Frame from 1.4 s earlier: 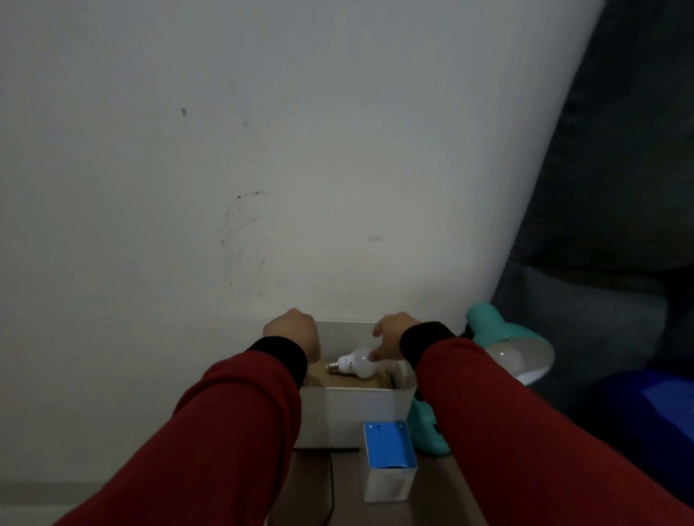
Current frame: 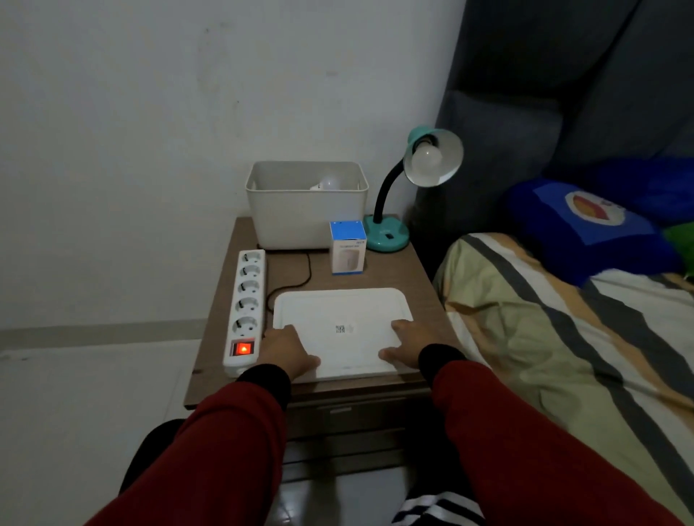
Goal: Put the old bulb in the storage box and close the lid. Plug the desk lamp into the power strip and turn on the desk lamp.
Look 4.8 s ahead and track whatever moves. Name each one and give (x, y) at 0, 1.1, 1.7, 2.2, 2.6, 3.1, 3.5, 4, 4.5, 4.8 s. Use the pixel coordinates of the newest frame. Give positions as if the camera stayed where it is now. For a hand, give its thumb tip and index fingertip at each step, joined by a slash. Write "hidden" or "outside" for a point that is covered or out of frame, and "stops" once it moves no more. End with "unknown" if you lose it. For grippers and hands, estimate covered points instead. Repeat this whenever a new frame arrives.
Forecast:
white plastic box lid: (343, 331) (308, 173) stops
black lamp plug with cord: hidden (287, 314) (287, 314) (287, 314) (287, 314) (287, 314) (291, 306) (270, 278) (246, 295) (247, 299)
left hand: (320, 358)/(290, 339) (283, 191)/(260, 175) (270, 179)/(260, 177) (265, 182)/(249, 196) (256, 204)/(245, 213) (236, 306)/(235, 287) (236, 311)/(230, 295) stops
right hand: (377, 351)/(396, 320) (342, 190)/(361, 178) (340, 178)/(353, 174) (350, 184)/(361, 191) (321, 204)/(330, 199) (275, 303)/(280, 284) (279, 310)/(278, 287) (261, 273)/(257, 245) (240, 287)/(234, 277) (242, 293)/(240, 286)

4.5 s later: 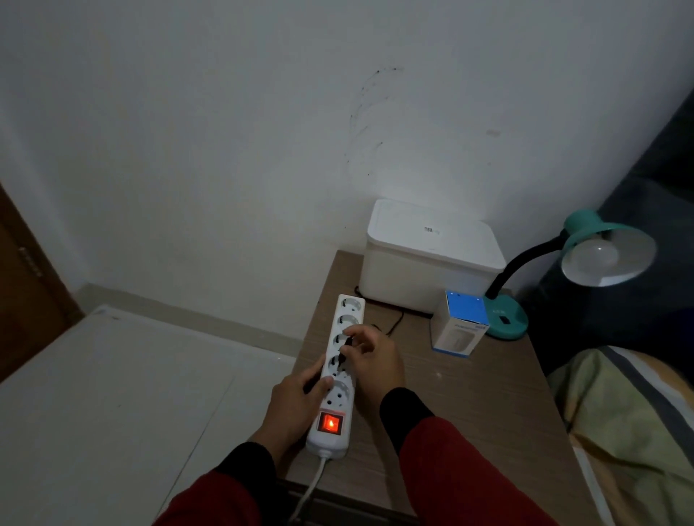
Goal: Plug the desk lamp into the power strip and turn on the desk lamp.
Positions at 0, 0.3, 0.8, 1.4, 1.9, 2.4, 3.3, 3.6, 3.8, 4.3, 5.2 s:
left hand: (331, 375)/(327, 352) (331, 376)/(327, 352) (331, 376)/(327, 353) (332, 376)/(329, 352) (339, 367)/(318, 364) (421, 342)/(407, 333) (491, 391)/(475, 371) (491, 391)/(478, 366) (490, 393)/(476, 368) stops
right hand: (342, 347)/(339, 334) (341, 353)/(341, 345) (341, 354)/(344, 345) (337, 362)/(339, 353) (394, 392)/(394, 367) (502, 366)/(511, 353) (510, 358)/(519, 331) (500, 342)/(512, 316) (499, 341)/(511, 314) (505, 342)/(510, 316) (506, 342)/(512, 315)

